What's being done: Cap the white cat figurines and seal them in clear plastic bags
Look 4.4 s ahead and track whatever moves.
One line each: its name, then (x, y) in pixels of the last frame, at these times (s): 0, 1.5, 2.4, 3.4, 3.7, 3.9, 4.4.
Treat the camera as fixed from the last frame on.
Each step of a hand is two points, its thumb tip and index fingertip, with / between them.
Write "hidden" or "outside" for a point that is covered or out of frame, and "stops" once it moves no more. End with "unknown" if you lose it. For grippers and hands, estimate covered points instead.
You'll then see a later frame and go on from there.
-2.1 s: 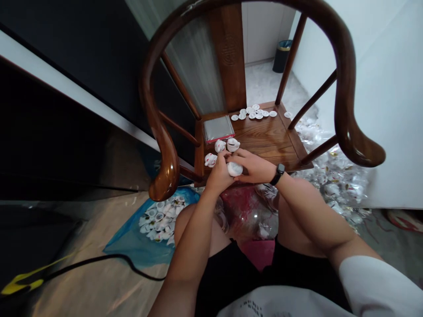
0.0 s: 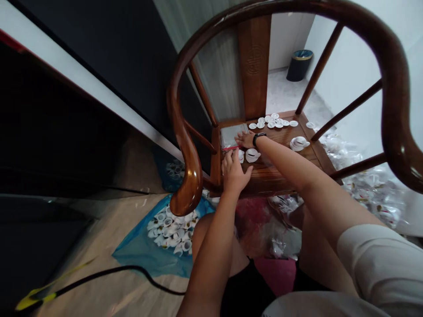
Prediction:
white cat figurine: (299, 144) (299, 144) (312, 137) (290, 179) (287, 174) stops
clear plastic bag: hidden (272, 167) (278, 166) (282, 166) stops
left hand: (250, 167)/(239, 148) (276, 183)/(278, 174) (275, 174)/(276, 175) (279, 175)/(279, 176) (281, 177)/(283, 175) (285, 180)/(285, 168) (284, 178)/(283, 166)

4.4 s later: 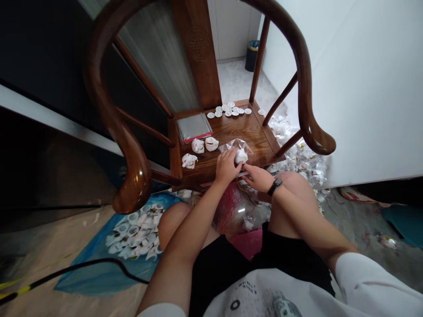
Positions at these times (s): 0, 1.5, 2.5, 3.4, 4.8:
white cat figurine: (211, 144) (211, 144) (211, 144) (214, 145) (216, 158)
round white cap: (262, 112) (262, 112) (259, 114) (248, 125) (221, 146)
left hand: (240, 161)/(239, 150) (239, 156)/(239, 146) (209, 146)/(208, 138) (211, 151)/(215, 138) (227, 162)/(220, 147)
right hand: (243, 177)/(241, 172) (242, 181)/(239, 177) (248, 121)/(256, 111) (247, 125)/(248, 125) (228, 150)/(221, 143)

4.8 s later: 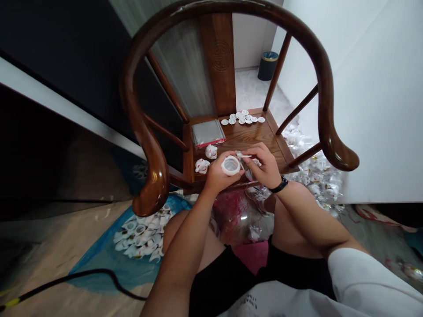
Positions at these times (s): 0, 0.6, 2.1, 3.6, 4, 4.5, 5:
white cat figurine: (231, 166) (232, 167) (235, 171) (262, 140) (268, 142) (271, 142) (271, 142)
clear plastic bag: (251, 172) (251, 172) (251, 172) (251, 172) (251, 172) (258, 164) (262, 157)
round white cap: (241, 156) (233, 165) (234, 172) hidden hidden hidden hidden
left hand: (242, 171)/(235, 155) (243, 173)/(240, 157) (243, 179)/(234, 163) (235, 167)/(238, 161) (242, 170)/(245, 167) (248, 168)/(248, 168) (236, 152)/(231, 155)
right hand: (245, 159)/(239, 152) (240, 176)/(230, 172) (237, 173)/(236, 175) (258, 149)/(263, 134) (263, 149)/(271, 140) (263, 168)/(260, 162) (267, 153)/(268, 152)

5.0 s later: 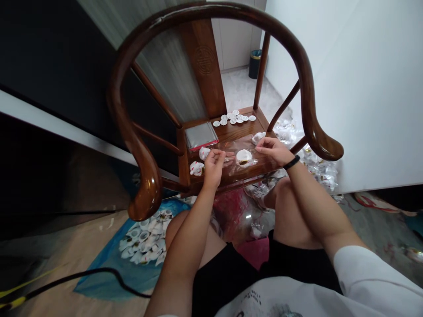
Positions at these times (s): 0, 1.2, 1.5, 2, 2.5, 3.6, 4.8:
white cat figurine: (244, 158) (225, 175) (230, 177) (230, 176) (220, 169) (218, 170) (234, 162)
clear plastic bag: (241, 155) (228, 175) (232, 176) (232, 175) (223, 168) (220, 168) (232, 159)
left hand: (226, 152)/(222, 156) (219, 156)/(220, 158) (230, 162)/(229, 164) (233, 164)/(231, 166) (207, 155)/(208, 157) (199, 156)/(201, 158) (210, 153)/(212, 155)
right hand: (256, 150)/(258, 149) (244, 150)/(243, 154) (233, 162)/(233, 161) (233, 163)/(238, 163) (267, 137)/(266, 140) (239, 208)/(237, 209) (242, 148)/(244, 152)

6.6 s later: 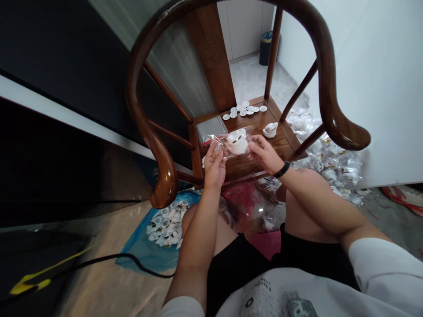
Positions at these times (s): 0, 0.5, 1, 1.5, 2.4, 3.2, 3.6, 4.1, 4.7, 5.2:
white cat figurine: (237, 142) (241, 142) (231, 145) (227, 143) (250, 141) (287, 119) (284, 122) (280, 125) stops
white cat figurine: (270, 130) (270, 130) (270, 130) (270, 130) (270, 130) (270, 130) (270, 130) (244, 154) (237, 166) (241, 167)
clear plastic bag: (233, 143) (238, 143) (226, 145) (223, 144) (250, 147) (289, 119) (287, 122) (284, 127) stops
round white cap: hidden hidden hidden hidden hidden hidden hidden (243, 157) (239, 166) (243, 167)
left hand: (224, 150)/(219, 142) (228, 152)/(231, 154) (220, 150)/(221, 147) (215, 148)/(217, 147) (255, 168)/(249, 159) (249, 167)/(248, 163) (247, 167)/(247, 163) (248, 168)/(235, 147) (248, 170)/(239, 154) (252, 172)/(247, 157)
right hand: (249, 144)/(250, 143) (253, 143)/(250, 151) (244, 149)/(249, 152) (239, 178)/(243, 180) (262, 135)/(245, 140) (282, 122)/(287, 115) (272, 123)/(271, 114) (248, 147)/(245, 148) (232, 144)/(229, 140) (220, 141)/(215, 135)

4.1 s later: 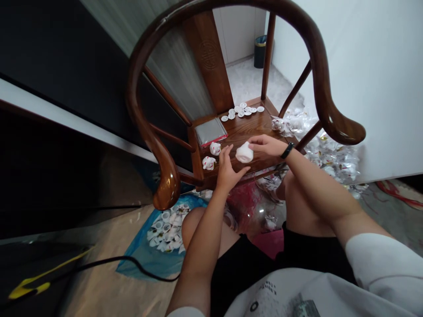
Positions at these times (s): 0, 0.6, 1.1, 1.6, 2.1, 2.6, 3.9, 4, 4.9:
white cat figurine: (245, 153) (238, 165) (242, 166) (242, 167) (239, 164) (228, 161) (230, 158) stops
round white cap: (244, 157) (240, 166) (244, 166) (244, 167) (241, 164) (229, 160) (232, 158) stops
clear plastic bag: hidden hidden (208, 130) (209, 126) (238, 138) (243, 153) (239, 154) stops
round white cap: hidden hidden hidden hidden hidden hidden (251, 123) (246, 126) (250, 132)
left hand: (248, 167)/(235, 147) (249, 169)/(239, 153) (253, 171)/(247, 156) (253, 172)/(248, 156) (251, 169)/(243, 154) (239, 164)/(229, 151) (244, 159)/(230, 148) (244, 160)/(229, 148) (243, 163)/(230, 150)
right hand: (248, 147)/(245, 147) (232, 145)/(228, 140) (220, 142)/(215, 137) (220, 135)/(213, 125) (251, 142)/(245, 134) (258, 161)/(253, 160) (250, 126)/(249, 126) (247, 127)/(245, 126) (246, 129)/(249, 131)

